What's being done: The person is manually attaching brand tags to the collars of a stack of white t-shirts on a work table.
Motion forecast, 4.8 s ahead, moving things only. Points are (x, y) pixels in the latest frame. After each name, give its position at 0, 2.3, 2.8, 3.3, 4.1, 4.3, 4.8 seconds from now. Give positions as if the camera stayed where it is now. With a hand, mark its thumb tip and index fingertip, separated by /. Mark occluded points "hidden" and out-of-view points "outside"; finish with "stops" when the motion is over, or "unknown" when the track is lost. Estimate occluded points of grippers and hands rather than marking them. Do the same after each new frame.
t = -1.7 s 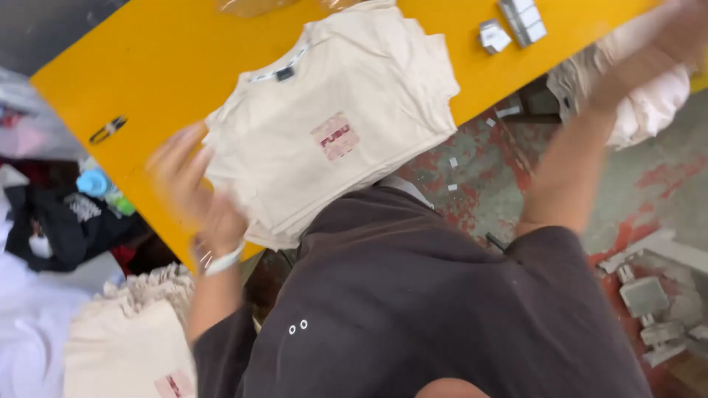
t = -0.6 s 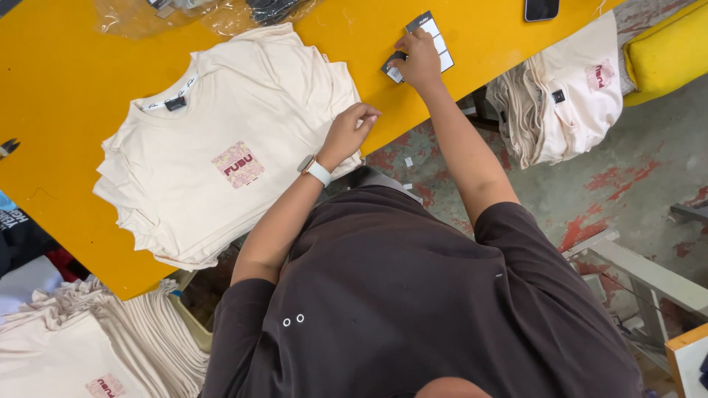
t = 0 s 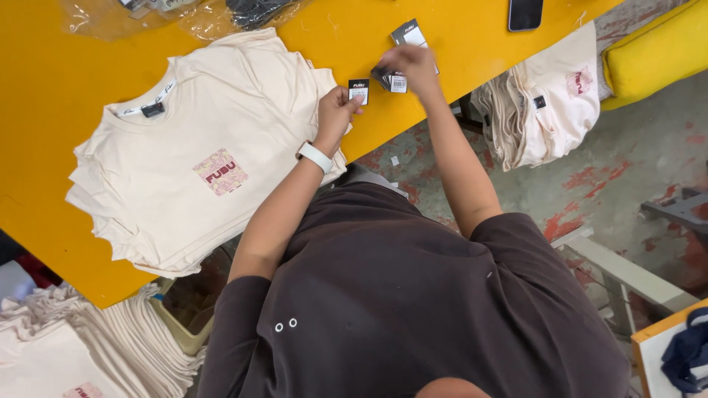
small barcode tag: (358, 92) (244, 134) (190, 147) (142, 174) (163, 149) (166, 145) (173, 136)
long black-and-white FUBU tag: (413, 40) (255, 149) (213, 152) (170, 176) (152, 164) (148, 162) (187, 151)
left hand: (361, 97)/(355, 101) (246, 131)/(238, 114) (195, 138)/(181, 125) (152, 165)/(131, 153) (181, 164)/(179, 159) (187, 160)/(190, 159) (173, 135)/(165, 124)

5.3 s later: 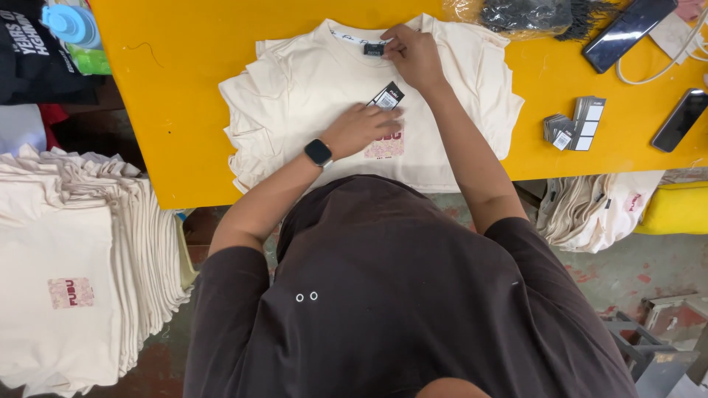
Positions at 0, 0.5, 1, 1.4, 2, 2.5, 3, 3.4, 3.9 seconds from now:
cream FUBU t-shirt: (371, 108) (371, 108) (371, 108) (371, 108) (371, 108) (371, 108) (371, 108) (371, 108) (368, 130)
small barcode tag: (387, 99) (397, 86) (391, 86) (394, 84) (382, 83) stops
long black-and-white FUBU tag: (379, 103) (390, 90) (381, 93) (384, 88) (375, 102) stops
left hand: (377, 128)/(399, 124) (397, 115)/(401, 114) (396, 112)/(397, 114) (401, 102)/(400, 104) (359, 65)/(357, 68) (350, 58)/(358, 60) (352, 59)/(361, 63) (355, 78)/(360, 86) (272, 155)/(271, 155)
right hand: (391, 53)/(386, 39) (393, 47)/(390, 28) (395, 49)/(386, 46) (396, 48)/(385, 42) (356, 41)/(356, 39) (365, 47)/(356, 45) (363, 50)/(355, 47) (368, 72)/(352, 63) (504, 126)/(511, 134)

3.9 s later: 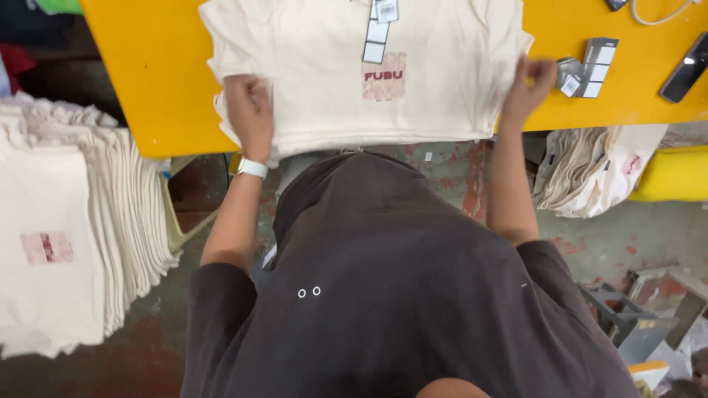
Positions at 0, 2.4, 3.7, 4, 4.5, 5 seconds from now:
cream FUBU t-shirt: (371, 61) (270, 258) (12, 281) (49, 228) stops
left hand: (264, 81)/(263, 82) (200, 387)/(188, 395) outside (112, 327)/(91, 332) (280, 152)/(284, 146) (372, 116)/(369, 113)
right hand: (519, 57)/(526, 67) (235, 166)/(229, 161) outside (129, 172)/(82, 155) (394, 139)/(390, 133) (567, 94)/(592, 84)

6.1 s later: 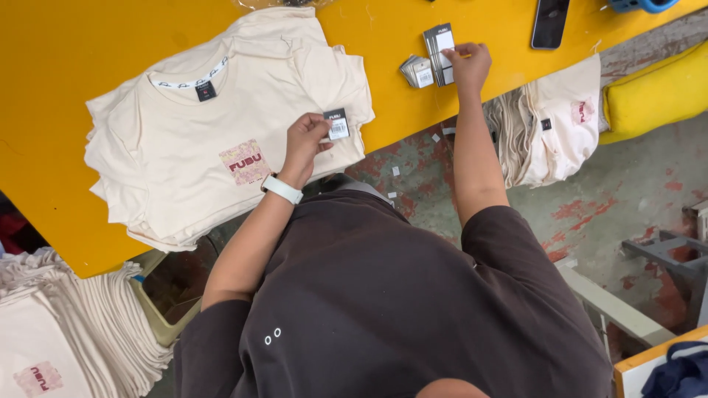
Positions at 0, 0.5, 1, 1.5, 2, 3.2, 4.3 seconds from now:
small barcode tag: (336, 124) (359, 114) (323, 26) (277, 20) (221, 82) (243, 136) (242, 135)
long black-and-white FUBU tag: (445, 54) (460, 53) (326, 35) (275, 34) (226, 101) (254, 154) (235, 149)
left hand: (331, 122)/(326, 121) (350, 106)/(347, 107) (313, 17)/(306, 13) (251, 8)/outside (196, 84)/(188, 68) (224, 147)/(218, 131) (204, 107)/(203, 96)
right hand: (447, 42)/(458, 41) (463, 44)/(468, 44) outside outside outside (227, 135)/(226, 137) (235, 86)/(222, 82)

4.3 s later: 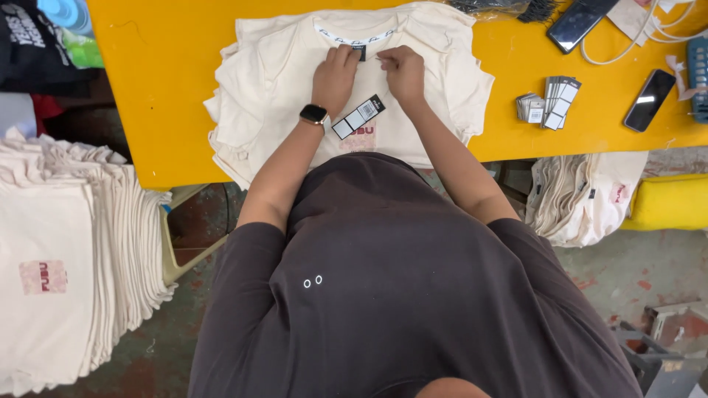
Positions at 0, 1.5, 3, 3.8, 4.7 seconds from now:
small barcode tag: (371, 107) (377, 98) (352, 75) stops
long black-and-white FUBU tag: (357, 117) (365, 105) (346, 91) stops
left hand: (350, 69)/(355, 59) (387, 121)/(389, 126) (341, 51)/(339, 51) (346, 62)/(341, 69) (317, 95)/(313, 93)
right hand: (388, 61)/(379, 53) (383, 62)/(373, 52) (351, 42)/(344, 43) (353, 51)/(350, 60) unknown

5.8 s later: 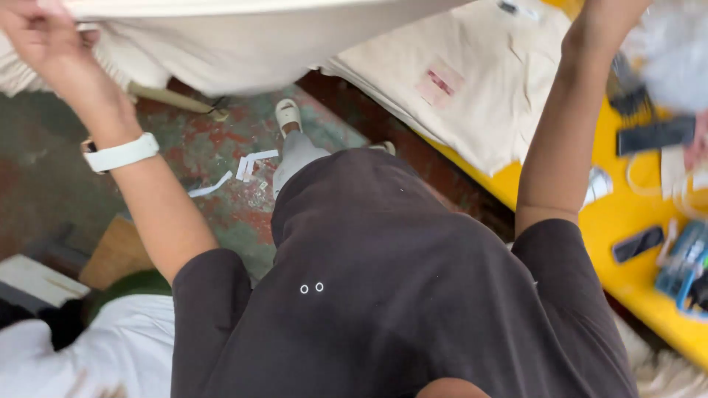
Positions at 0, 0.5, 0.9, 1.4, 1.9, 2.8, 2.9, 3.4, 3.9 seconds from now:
cream FUBU t-shirt: (265, 33) (120, 56) (6, 17) (144, 115) outside outside stops
left hand: (73, 8)/(66, 28) outside outside outside outside outside outside (42, 80)/(9, 64) (270, 26)/(275, 19)
right hand: (590, 1)/outside outside outside outside outside outside outside outside (357, 87)/(355, 76)

